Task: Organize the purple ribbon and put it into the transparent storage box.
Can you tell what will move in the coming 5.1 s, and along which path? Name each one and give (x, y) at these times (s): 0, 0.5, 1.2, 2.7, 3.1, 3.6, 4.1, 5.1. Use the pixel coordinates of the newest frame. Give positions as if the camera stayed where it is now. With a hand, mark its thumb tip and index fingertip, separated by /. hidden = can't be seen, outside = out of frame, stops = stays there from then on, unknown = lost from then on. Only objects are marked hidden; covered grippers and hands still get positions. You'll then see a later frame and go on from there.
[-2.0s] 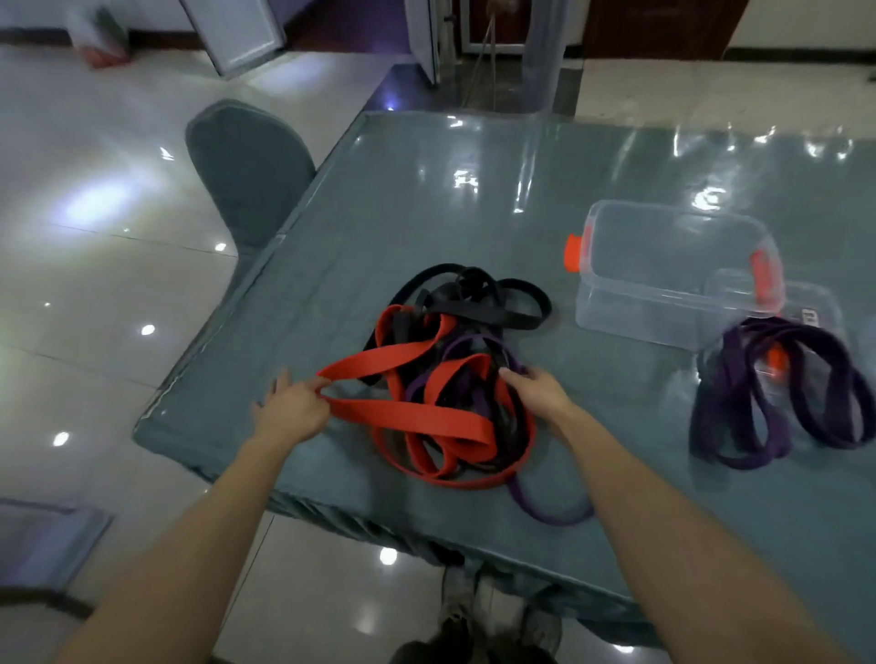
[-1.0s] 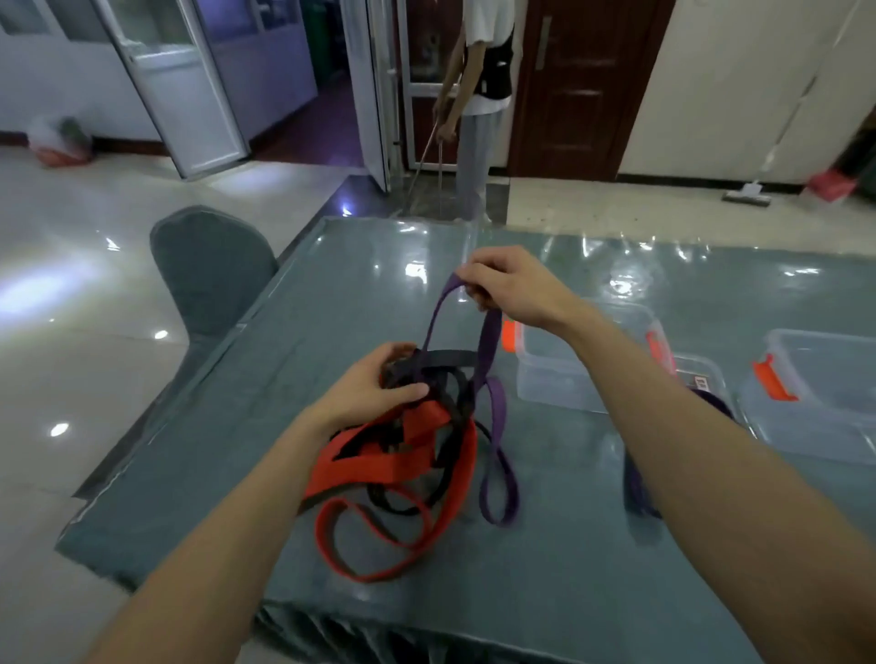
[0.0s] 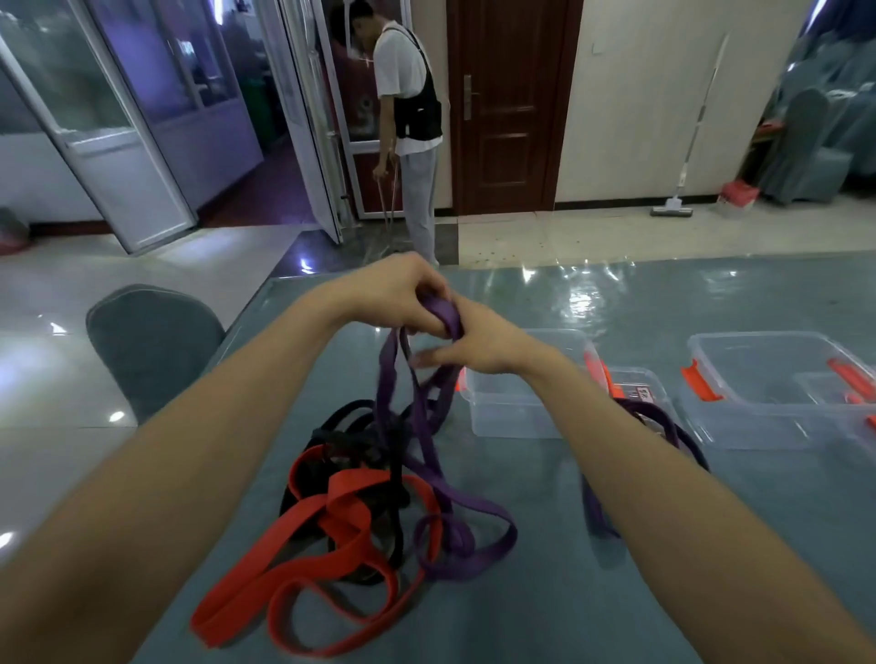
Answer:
purple ribbon: (428, 431) (544, 366) (508, 376) (466, 432) (504, 403) (559, 356) (665, 409) (655, 503)
red ribbon: (328, 548) (328, 548) (328, 548) (325, 535) (356, 535) stops
thin black ribbon: (335, 465) (335, 465) (335, 465) (330, 475) (303, 462) stops
left hand: (439, 337)/(445, 323) (516, 454)/(518, 444) (510, 331)/(522, 284) (329, 483)/(278, 448) (504, 348)/(512, 347) (497, 337)/(504, 314) (662, 296)/(654, 288) (621, 515)/(576, 423)
right hand: (416, 370)/(422, 319) (582, 207)/(587, 238) (495, 360)/(509, 333) (467, 344)/(468, 386) (516, 346)/(523, 337) (615, 333)/(616, 330) (717, 376)/(713, 371) (717, 479)/(714, 475)

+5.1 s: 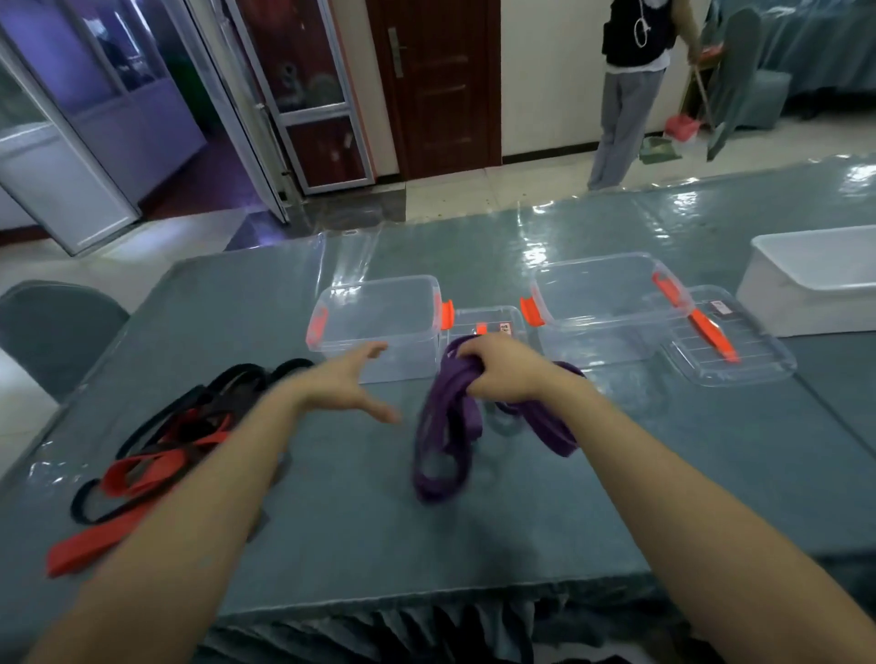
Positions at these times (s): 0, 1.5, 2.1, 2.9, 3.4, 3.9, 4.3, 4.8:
purple ribbon: (449, 418) (461, 380) (466, 387) (464, 400) stops
red ribbon: (137, 493) (137, 493) (137, 493) (137, 493) (177, 493) (223, 506) (223, 506) (219, 499)
wide black ribbon: (226, 397) (226, 397) (226, 397) (226, 397) (238, 414) (285, 451) (280, 402) (341, 354)
thin black ribbon: (157, 438) (157, 438) (157, 438) (157, 438) (139, 465) (173, 450) (200, 417) (248, 407)
left hand: (390, 428)/(382, 357) (417, 373)/(410, 333) (398, 375)/(407, 336) (141, 507)/(145, 483) (107, 554)/(126, 544) (218, 432)/(217, 437) (210, 359)/(211, 352) (290, 406)/(280, 391)
right hand: (475, 387)/(471, 384) (454, 376)/(505, 362) (471, 408)/(481, 410) (231, 458)/(247, 419) (241, 446)/(255, 417) (295, 488)/(309, 476) (291, 380)/(299, 381) (348, 301)/(346, 309)

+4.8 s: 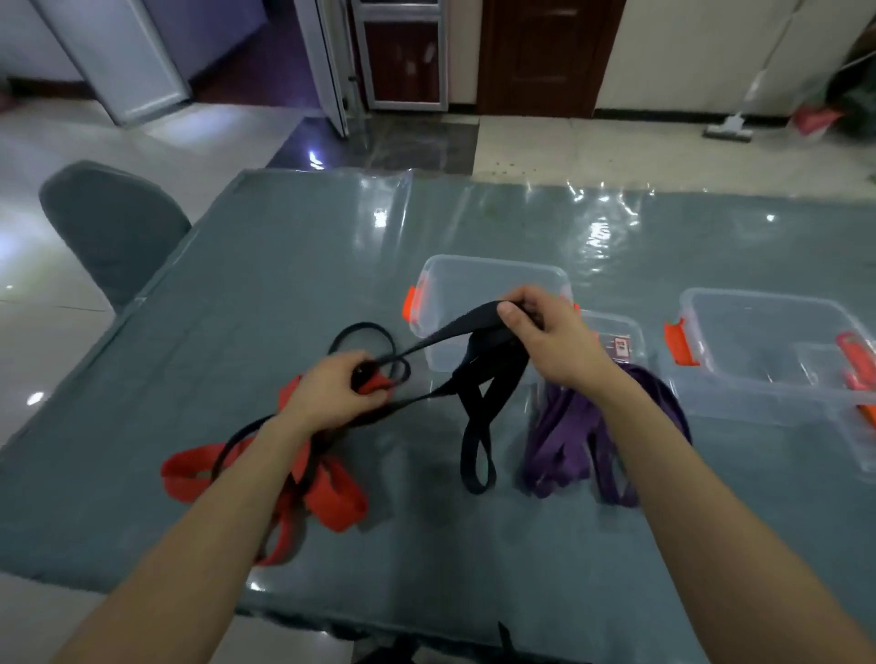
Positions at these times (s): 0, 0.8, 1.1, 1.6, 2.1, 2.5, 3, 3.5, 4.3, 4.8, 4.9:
red ribbon: (287, 472) (275, 447) (310, 449) (310, 449) (310, 449) (310, 449) (326, 460) (293, 435) (300, 447) (282, 396) (231, 343)
wide black ribbon: (479, 370) (406, 347) (378, 283) (425, 234) (447, 206) (440, 333) (451, 381) (457, 388) (454, 468) (456, 474) (441, 447)
thin black ribbon: (342, 390) (299, 436) (299, 436) (299, 436) (299, 436) (299, 436) (346, 402) (308, 426) (318, 395) (296, 404) (287, 363)
left hand: (388, 399)/(376, 375) (255, 431)/(243, 359) (315, 374)/(296, 317) (411, 336)/(402, 273) (357, 123)/(373, 115) (408, 233)/(415, 190) (415, 464)/(355, 403) (293, 344)/(300, 336) (358, 447)/(327, 391) (293, 388)/(286, 350) (246, 338)/(248, 299)
right hand: (501, 305)/(497, 315) (393, 274)/(403, 277) (325, 144)/(343, 145) (392, 24)/(393, 37) (514, 185)/(510, 181) (402, 250)/(426, 193) (434, 283)/(434, 307) (480, 308)/(474, 326) (447, 408)/(448, 425) (447, 447)/(467, 466) (419, 416)/(444, 440)

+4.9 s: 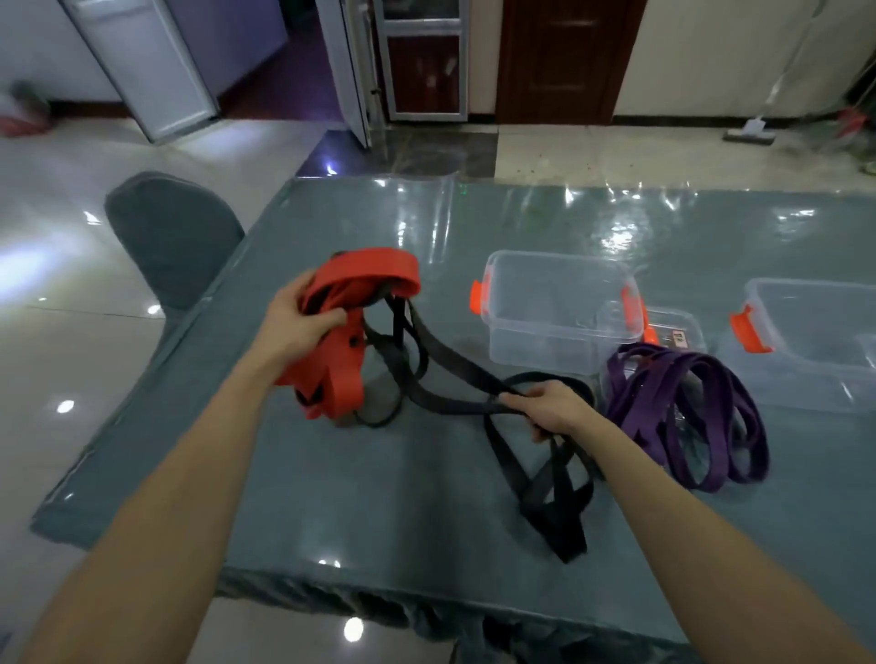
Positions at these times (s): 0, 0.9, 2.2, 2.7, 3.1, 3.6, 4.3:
red ribbon: (342, 326) (345, 334) (379, 427) stops
wide black ribbon: (520, 431) (513, 359) (465, 246) (574, 293) (816, 296) outside outside
thin black ribbon: (376, 349) (367, 395) (402, 401) stops
left hand: (345, 324)/(346, 288) (356, 348)/(337, 296) (360, 263)/(351, 259) (642, 318)/(638, 257) (867, 214)/(825, 241) outside outside
right hand: (500, 401)/(525, 424) (510, 287)/(499, 300) (505, 176)/(521, 152) (609, 127)/(630, 146) outside outside outside

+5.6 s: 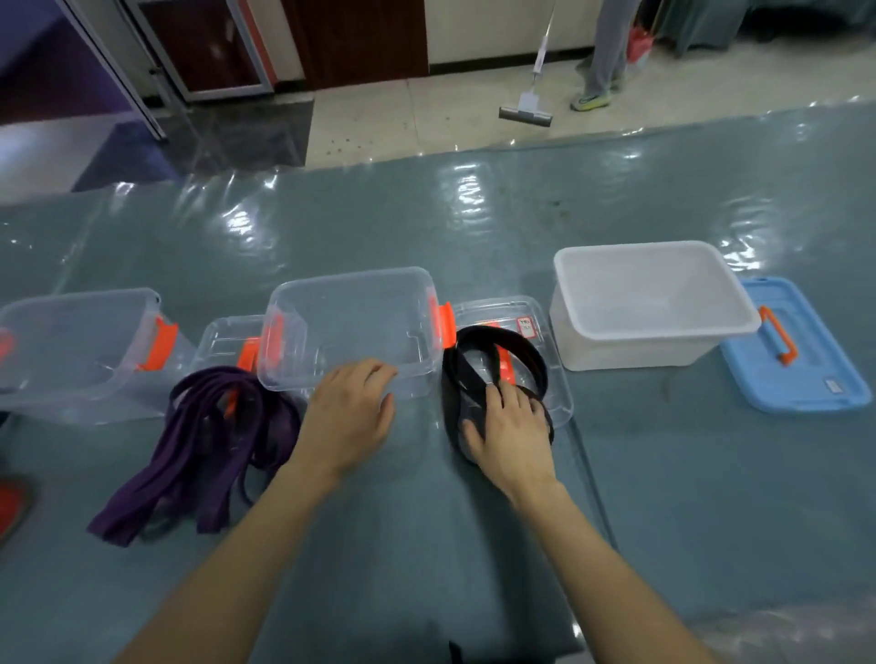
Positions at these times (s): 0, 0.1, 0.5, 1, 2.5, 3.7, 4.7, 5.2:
red ribbon: (8, 507) (8, 507) (8, 507) (8, 507) outside outside outside outside
thin black ribbon: outside outside outside outside outside (93, 458) outside outside
left hand: (383, 395)/(387, 377) (360, 414)/(363, 403) (135, 518)/(123, 511) outside outside (72, 501)/(27, 514) outside outside
right hand: (470, 421)/(492, 398) (452, 443)/(461, 432) (215, 501)/(225, 485) outside outside (119, 487)/(117, 458) outside outside

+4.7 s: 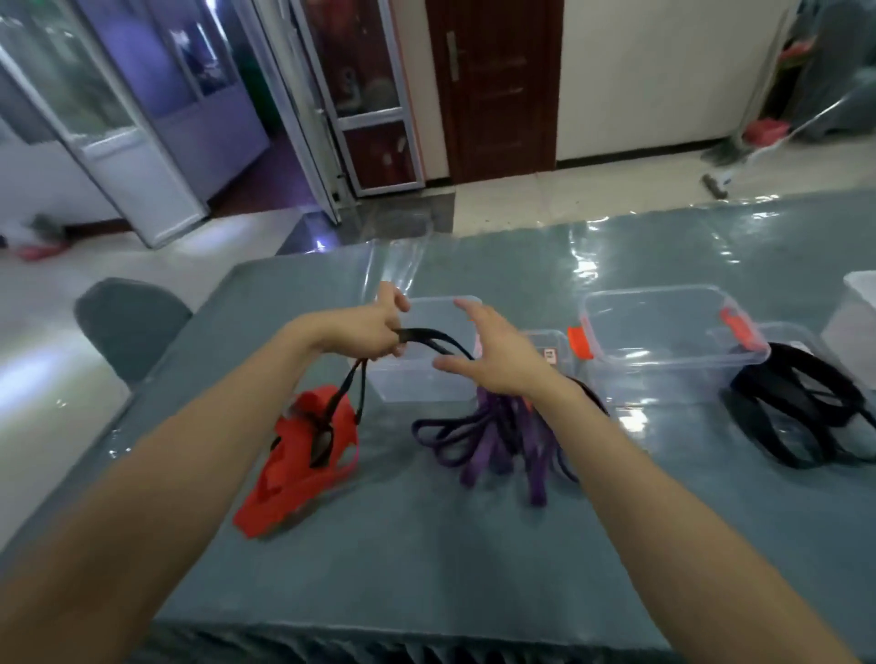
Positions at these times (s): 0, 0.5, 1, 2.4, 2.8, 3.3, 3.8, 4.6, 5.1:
red ribbon: (304, 459) (315, 467) (327, 473) stops
thin black ribbon: (376, 363) (342, 371) (301, 296) (298, 304) (350, 329) (520, 289) (521, 343) (711, 351) (815, 407)
left hand: (396, 344)/(398, 341) (362, 408)/(366, 385) (237, 268)/(239, 281) (214, 243)/(234, 245) (321, 192)/(335, 195) (559, 157)/(572, 130) (373, 343)/(368, 327) (726, 289)/(732, 280) (831, 322)/(835, 320)
right hand: (433, 360)/(457, 305) (305, 285)/(332, 305) (375, 295)/(378, 312) (285, 258)/(303, 257) (373, 335)/(384, 330) (454, 351)/(475, 324) (577, 353)/(582, 356) (737, 374)/(736, 364) (799, 432)/(810, 406)

